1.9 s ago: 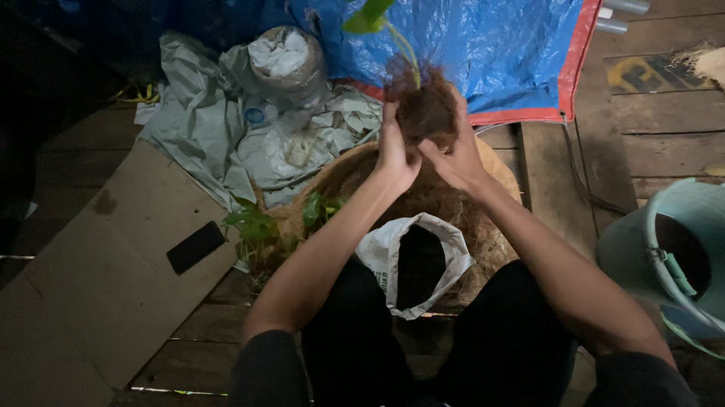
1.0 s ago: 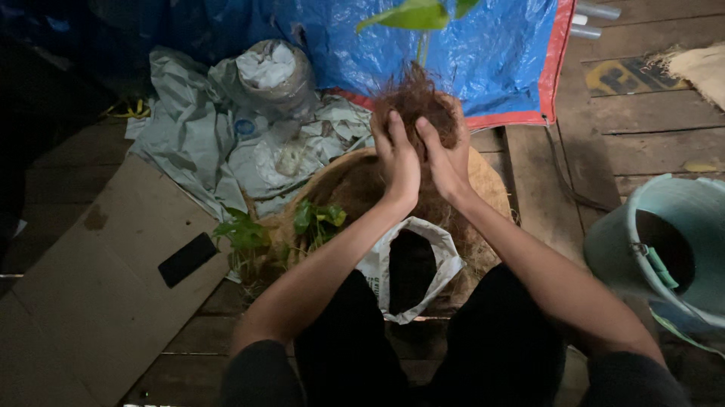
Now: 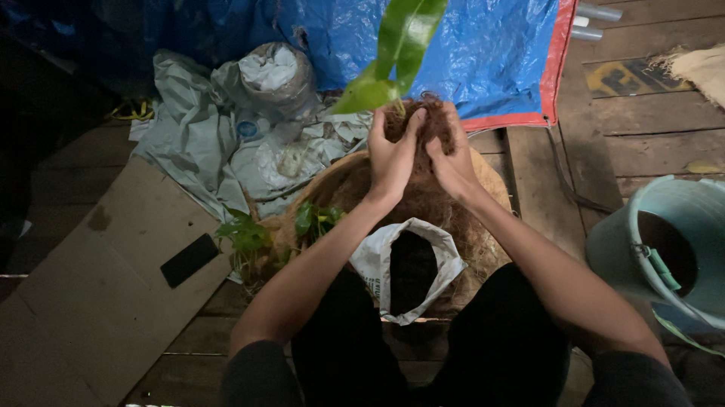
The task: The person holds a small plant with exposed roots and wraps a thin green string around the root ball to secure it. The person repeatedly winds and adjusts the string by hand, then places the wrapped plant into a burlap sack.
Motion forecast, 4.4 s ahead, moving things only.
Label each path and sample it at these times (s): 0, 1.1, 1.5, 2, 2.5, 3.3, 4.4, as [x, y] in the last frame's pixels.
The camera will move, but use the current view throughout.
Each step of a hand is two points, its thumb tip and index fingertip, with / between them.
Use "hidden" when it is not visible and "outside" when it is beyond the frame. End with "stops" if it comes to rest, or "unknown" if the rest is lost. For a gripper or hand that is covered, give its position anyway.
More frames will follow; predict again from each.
small plant with coir-wrapped root ball: [417, 127] [412, 138] [415, 142] [406, 142] [410, 139] [411, 138] [391, 150]
white bag of dark soil: [409, 268] [409, 268] [409, 268] [409, 268] [409, 268] [415, 265] [417, 293]
left hand: [421, 112]/[407, 97] [378, 119]/[393, 113] [389, 116]/[401, 116] [379, 118]/[391, 116] [381, 122]/[383, 119] [383, 126]/[386, 120] [360, 129]/[378, 130]
right hand: [427, 137]/[433, 101] [432, 114]/[419, 107] [429, 116]/[433, 102] [479, 106]/[475, 102] [473, 182]/[469, 162] [433, 250]/[436, 249] [465, 317]/[448, 315]

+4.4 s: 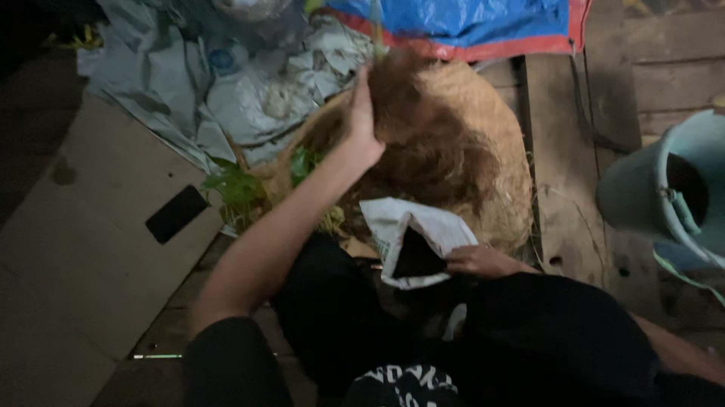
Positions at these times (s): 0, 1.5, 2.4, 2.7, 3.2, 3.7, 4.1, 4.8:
small plant with coir-wrapped root ball: [398, 93] [418, 73] [427, 80] [423, 79] [421, 78] [427, 75] [441, 71] [496, 63]
left hand: [361, 66]/[383, 67] [374, 49]/[414, 41] [394, 54]/[423, 40] [386, 51]/[392, 40] [380, 45]/[398, 34] [400, 47]/[420, 41] [410, 45]/[428, 35] [474, 30]/[481, 14]
right hand: [465, 268]/[448, 266] [400, 83]/[417, 41] [424, 77]/[435, 48] [456, 56]/[450, 40] [536, 14]/[480, 42] [426, 77]/[447, 25] [472, 41]/[449, 30] [536, 33]/[510, 21]

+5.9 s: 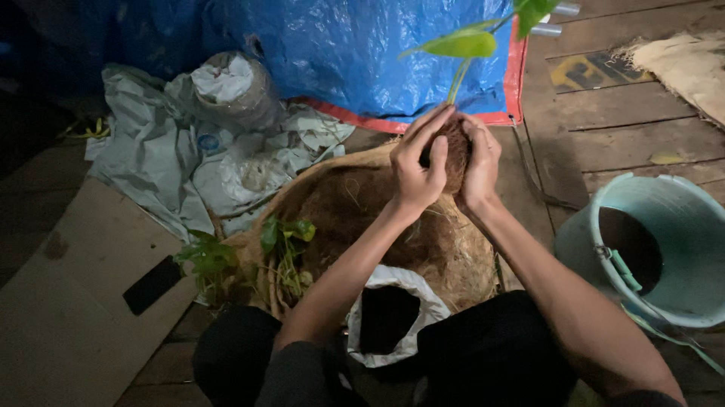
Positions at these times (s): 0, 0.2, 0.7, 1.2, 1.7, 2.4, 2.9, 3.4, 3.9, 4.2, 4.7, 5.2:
small plant with coir-wrapped root ball: [447, 151] [447, 147] [449, 137] [445, 129] [443, 125] [444, 129] [467, 157] [485, 185] [442, 197] [440, 204] [425, 203] [414, 203]
left hand: [443, 131]/[449, 104] [433, 135]/[437, 107] [436, 116]/[443, 94] [432, 107]/[434, 91] [427, 99]/[437, 81] [422, 108]/[433, 102] [435, 119]/[438, 96] [463, 160]/[474, 145] [400, 167]/[428, 151] [405, 175]/[438, 173] [395, 169]/[442, 164] [379, 161]/[417, 160]
right hand: [472, 125]/[453, 116] [471, 120]/[451, 111] [476, 111]/[461, 100] [468, 102]/[456, 98] [466, 97]/[452, 92] [460, 105]/[440, 83] [492, 137]/[471, 132] [514, 156]/[494, 151] [466, 168]/[453, 161] [455, 175]/[440, 170] [448, 175]/[433, 166] [430, 178]/[418, 162]

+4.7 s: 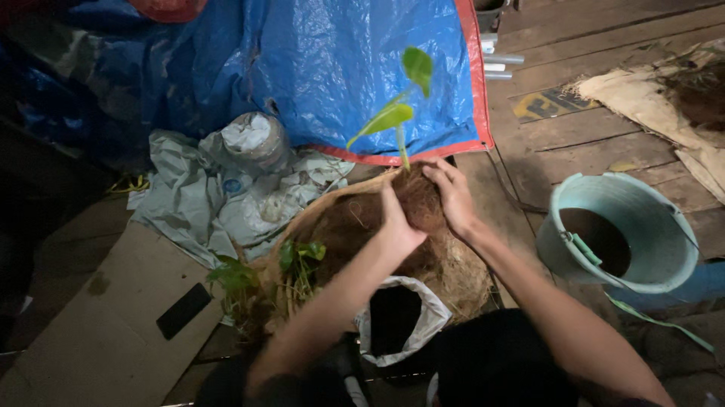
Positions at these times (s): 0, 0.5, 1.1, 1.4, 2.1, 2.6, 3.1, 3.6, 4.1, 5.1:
small plant with coir-wrapped root ball: [416, 198] [407, 199] [405, 196] [413, 195] [424, 196] [414, 174] [358, 166] [372, 181] [328, 171] [366, 201]
thin pale green string: hidden hidden [518, 288] [539, 245] [516, 190] [438, 150] [463, 161] [452, 183] [400, 171] [382, 190]
left hand: [388, 174]/[426, 167] [375, 169]/[405, 166] [377, 168]/[408, 173] [384, 164]/[418, 169] [392, 164]/[427, 173] [379, 152]/[420, 152] [319, 152]/[357, 143] [335, 155]/[371, 153] [290, 151]/[329, 146] [329, 170]/[365, 168]
right hand: [429, 170]/[417, 166] [414, 172]/[405, 166] [488, 161]/[481, 155] [512, 250]/[514, 248] [521, 193]/[520, 193] [446, 164]/[438, 152] [517, 166]/[517, 168] [471, 187]/[464, 169] [422, 158]/[419, 162] [393, 188]/[403, 199]

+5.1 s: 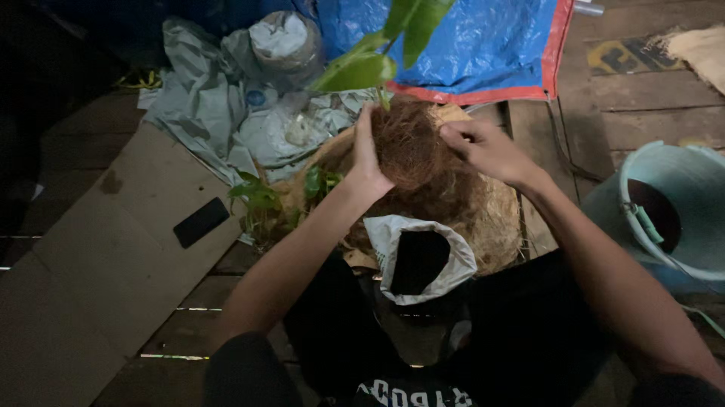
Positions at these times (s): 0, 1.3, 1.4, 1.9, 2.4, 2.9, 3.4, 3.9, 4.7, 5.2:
small plant with coir-wrapped root ball: [406, 144] [434, 155] [438, 159] [437, 154] [400, 133] [407, 143] [399, 137] [408, 134] [445, 122] [437, 136]
thin pale green string: [442, 131] [460, 124] [456, 121] [453, 120] [461, 78] [420, 129] [475, 103] [425, 132] [498, 150] [486, 139]
left hand: [371, 100]/[413, 105] [411, 110]/[453, 124] [417, 113]/[454, 125] [414, 111]/[452, 127] [365, 97]/[410, 99] [376, 103]/[414, 107] [373, 99]/[413, 100] [374, 98]/[417, 97] [412, 108]/[424, 111] [441, 164]/[426, 107]
right hand: [441, 134]/[448, 149] [462, 100]/[441, 113] [455, 107]/[436, 118] [460, 97]/[450, 107] [477, 85]/[466, 80] [432, 134]/[414, 107] [483, 113]/[462, 90] [414, 177]/[420, 93] [465, 141]/[461, 88] [449, 156]/[445, 106]

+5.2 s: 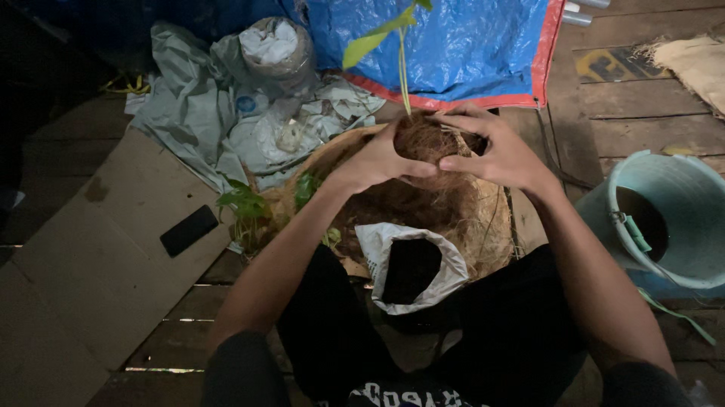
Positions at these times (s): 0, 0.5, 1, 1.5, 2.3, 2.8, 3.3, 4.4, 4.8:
small plant with coir-wrapped root ball: [427, 147] [422, 141] [408, 128] [407, 127] [412, 134] [416, 133] [418, 135] [441, 154] [456, 155]
thin pale green string: [476, 153] [470, 128] [453, 121] [416, 148] [434, 142] [444, 139] [449, 135] [463, 147] [470, 144]
left hand: [432, 175]/[417, 117] [434, 156]/[408, 119] [417, 125]/[403, 105] [420, 128]/[407, 105] [425, 157]/[394, 106] [421, 155]/[394, 98] [422, 161]/[405, 103] [447, 184]/[434, 107] [456, 189]/[453, 124]
right hand: [439, 167]/[435, 117] [443, 162]/[450, 83] [469, 124]/[460, 128] [427, 156]/[430, 136] [436, 158]/[436, 142] [467, 132]/[473, 117] [472, 128]/[481, 115] [484, 114]/[491, 106] [471, 113]/[474, 108]

